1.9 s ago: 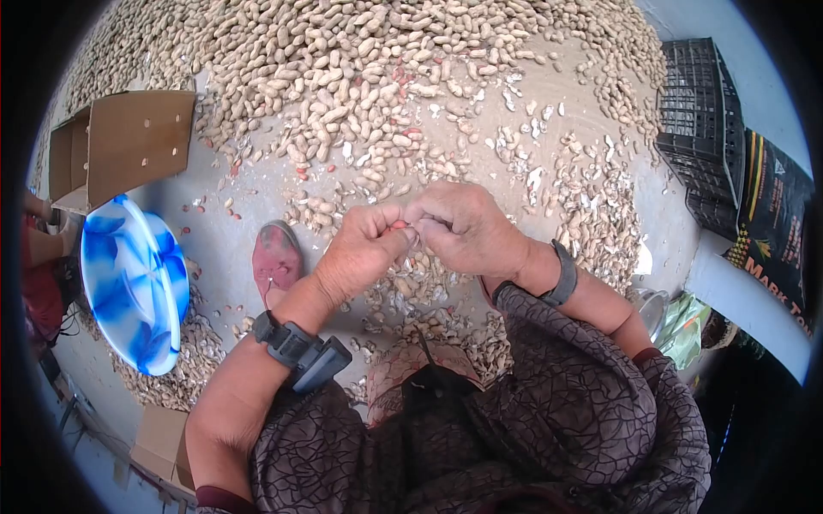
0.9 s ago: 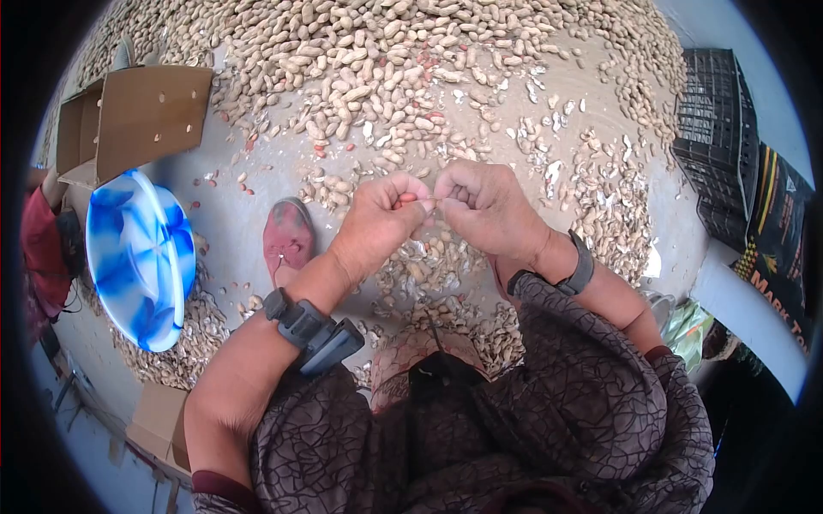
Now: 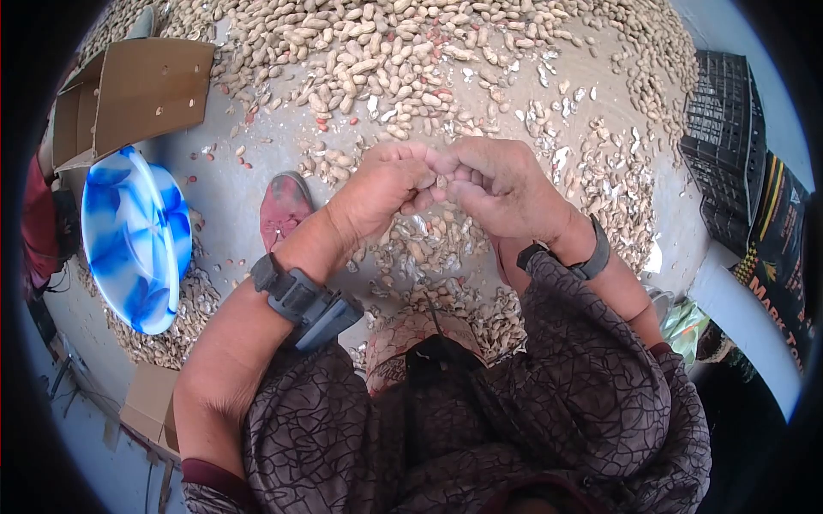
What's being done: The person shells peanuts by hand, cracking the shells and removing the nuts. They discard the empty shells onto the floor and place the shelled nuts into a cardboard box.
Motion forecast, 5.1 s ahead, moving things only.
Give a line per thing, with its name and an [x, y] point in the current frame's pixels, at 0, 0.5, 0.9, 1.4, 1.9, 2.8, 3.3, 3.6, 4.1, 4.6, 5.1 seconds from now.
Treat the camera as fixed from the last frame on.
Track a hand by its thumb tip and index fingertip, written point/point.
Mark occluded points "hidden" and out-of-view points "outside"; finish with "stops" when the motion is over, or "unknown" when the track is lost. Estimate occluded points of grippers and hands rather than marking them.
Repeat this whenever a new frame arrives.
peanut pod: [440, 188] [446, 191] [445, 181] [446, 188] [445, 195] [455, 185] [456, 183] [454, 178] [446, 188] hidden hidden
left hand: [432, 173]/[451, 173] [440, 192]/[456, 188] [436, 173]/[451, 171] [443, 188]/[448, 196] [438, 194]/[455, 198] [444, 184]/[454, 183] [445, 185]/[457, 187] [452, 185]/[457, 189] [432, 187]/[454, 192] [420, 166]/[429, 182] [419, 164]/[434, 176]
right hand: [463, 184]/[460, 179] [459, 198]/[448, 184] [461, 189]/[462, 183] [461, 197]/[444, 181] [463, 205]/[447, 185] [466, 189]/[458, 181] [461, 194]/[452, 180] [457, 187]/[463, 184] [460, 180]/[465, 183] [488, 147]/[494, 142] [501, 116]/[505, 103]

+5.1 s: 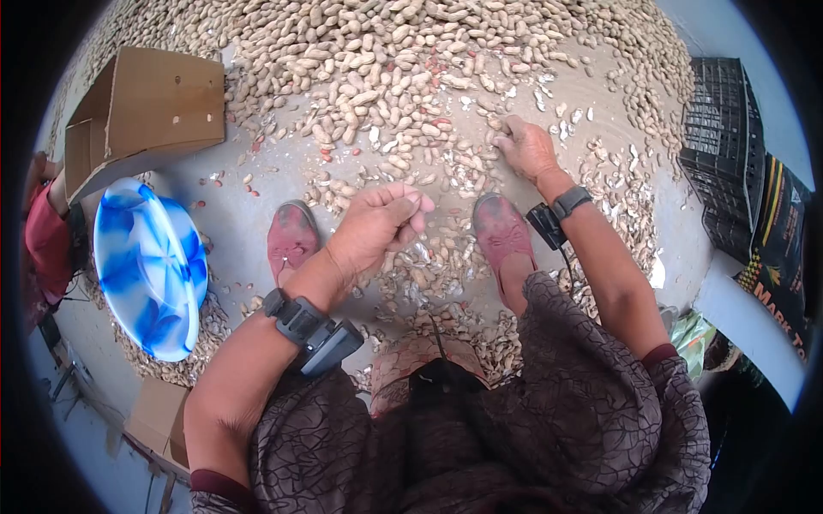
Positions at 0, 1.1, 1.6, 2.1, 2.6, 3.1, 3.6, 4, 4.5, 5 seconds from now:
peanut pod: hidden [471, 143] [462, 154] [435, 164] [470, 185] [471, 188] [458, 186] [448, 185] [443, 194] [431, 176]
left hand: [417, 197]/[431, 208] [224, 125]/[229, 95] [453, 171]/[460, 137] [432, 171]/[444, 156] [466, 204]/[486, 178] [474, 223]/[498, 201] [458, 196]/[479, 198] [442, 188]/[447, 177] [439, 185]/[446, 190] [412, 177]/[427, 163]
right hand: [498, 143]/[503, 129] [481, 139]/[466, 129] [486, 153]/[471, 132] [463, 177]/[465, 130] [461, 207]/[433, 172] [461, 207]/[432, 180] [440, 209]/[432, 187] [464, 173]/[450, 181] [454, 191]/[443, 202] [451, 181]/[443, 186]

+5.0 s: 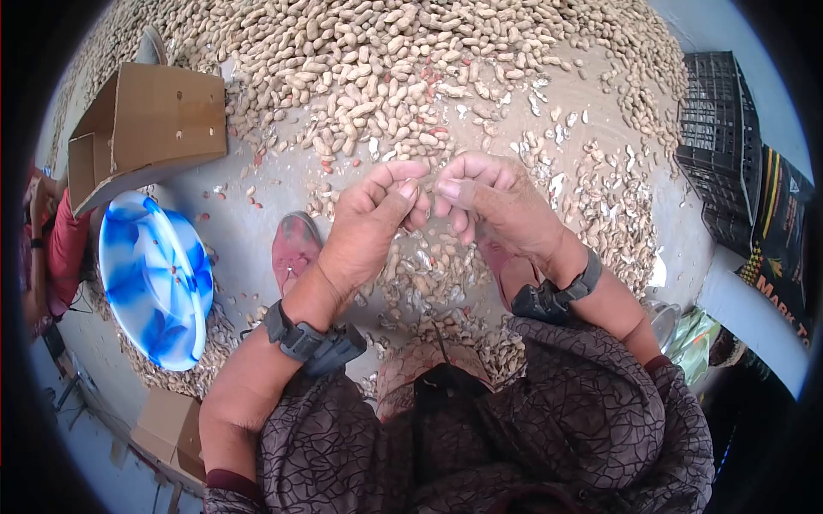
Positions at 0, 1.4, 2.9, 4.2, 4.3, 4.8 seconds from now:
peanut pod: [428, 185] [427, 233] hidden hidden hidden hidden
peanut pod: hidden hidden hidden [432, 182] [441, 181] [454, 184]
left hand: [410, 187]/[424, 172] [425, 235]/[444, 230] [404, 216]/[421, 208] [432, 184]/[448, 167] [435, 190]/[456, 173] [456, 212]/[476, 173]
right hand: [447, 190]/[440, 195] [442, 233]/[445, 231] [491, 175]/[489, 165] [442, 187]/[440, 145] [435, 199]/[423, 157] [445, 197]/[422, 187]

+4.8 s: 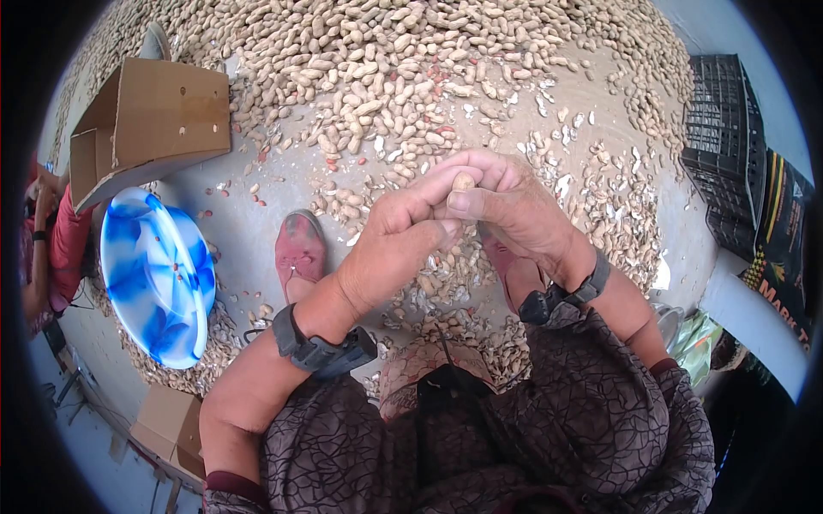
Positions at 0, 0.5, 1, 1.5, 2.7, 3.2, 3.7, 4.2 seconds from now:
peanut pod: [463, 184] [465, 189] [463, 195] [464, 197] [438, 170] [437, 171] [418, 200] hidden
left hand: [465, 212]/[486, 173] [477, 215]/[495, 199] [448, 188]/[477, 201] [464, 203]/[491, 194] [429, 167]/[450, 158] [426, 164]/[454, 154] [407, 168]/[424, 196] [408, 191]/[427, 201]
right hand: [454, 196]/[431, 186] [452, 191]/[433, 191] [449, 212]/[434, 191] [451, 219]/[431, 197] [449, 164]/[443, 182] [458, 163]/[454, 181] [429, 216]/[442, 205] [490, 184]/[497, 182]

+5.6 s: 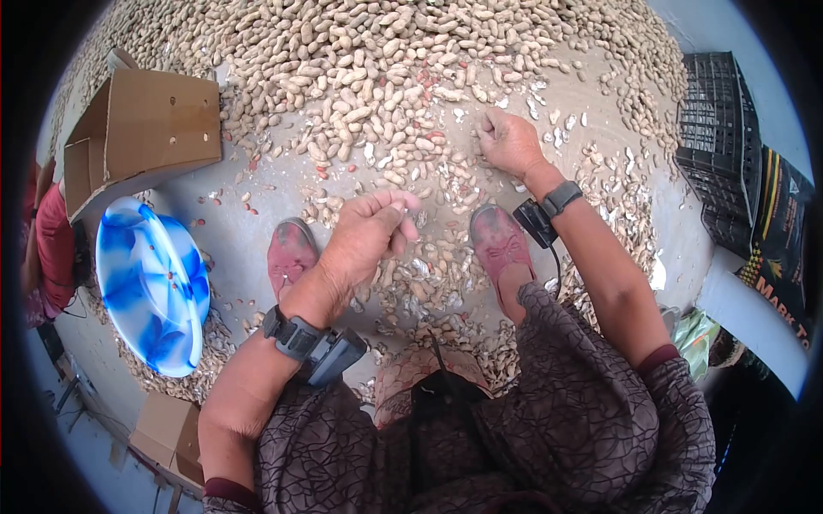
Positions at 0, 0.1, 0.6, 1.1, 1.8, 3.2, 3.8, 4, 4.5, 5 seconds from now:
peanut pod: [485, 125] [481, 132] [434, 211] [434, 204] [447, 206] [423, 186] [404, 189] [401, 187] [400, 202] [424, 193]
left hand: [401, 207]/[420, 207] [399, 203]/[417, 199] [424, 215]/[439, 216] [436, 223]/[451, 201] [453, 235]/[470, 218] [414, 184]/[429, 175] [389, 175]/[404, 170] [388, 173]/[405, 176] [390, 175]/[406, 197] [408, 193]/[421, 200]
right hand: [484, 137]/[490, 133] [476, 144]/[480, 144] [453, 201]/[444, 201] [433, 221]/[409, 188] [438, 222]/[416, 200] [430, 187]/[427, 193] [415, 187]/[414, 198] [413, 193]/[411, 195] [410, 229]/[422, 210] [433, 192]/[434, 188]

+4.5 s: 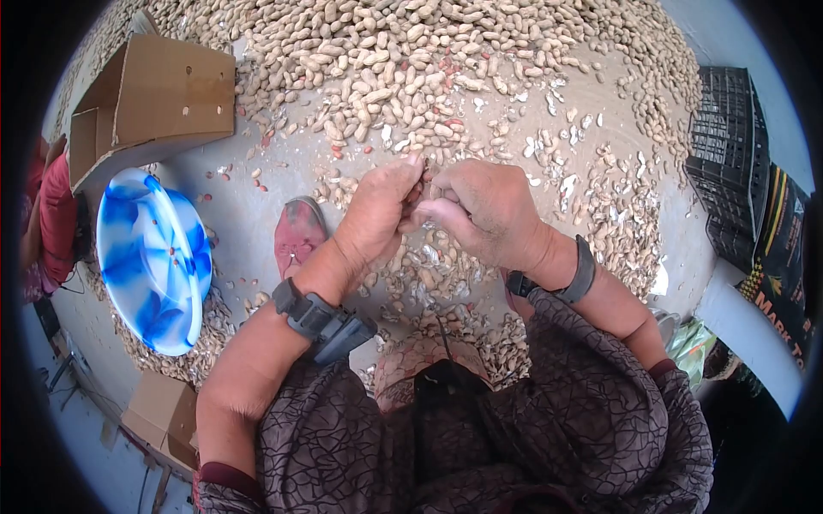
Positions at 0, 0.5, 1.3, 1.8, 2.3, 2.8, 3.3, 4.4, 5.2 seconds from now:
peanut pod: [423, 184] [447, 176] hidden hidden hidden hidden hidden hidden hidden
peanut pod: hidden hidden hidden hidden [434, 196] [445, 205] [455, 190] [467, 183] [438, 161]
red peanut kernels: hidden hidden [389, 200] [386, 211] [402, 206] [419, 202] [438, 197] [447, 196] hidden
left hand: [413, 156]/[428, 179] [431, 175]/[443, 184] [372, 153]/[423, 177] [391, 180]/[417, 186] [423, 186]/[433, 204] [440, 208]/[451, 206] [453, 210]/[471, 188] [462, 204]/[475, 173] [435, 167]/[450, 155]
right hand: [431, 211]/[445, 193] [457, 176]/[457, 172] [452, 193]/[448, 183] [450, 186]/[446, 178] [447, 198]/[441, 191] [460, 202]/[453, 194] [458, 204]/[429, 175] [465, 195]/[443, 188] [459, 177]/[448, 167]

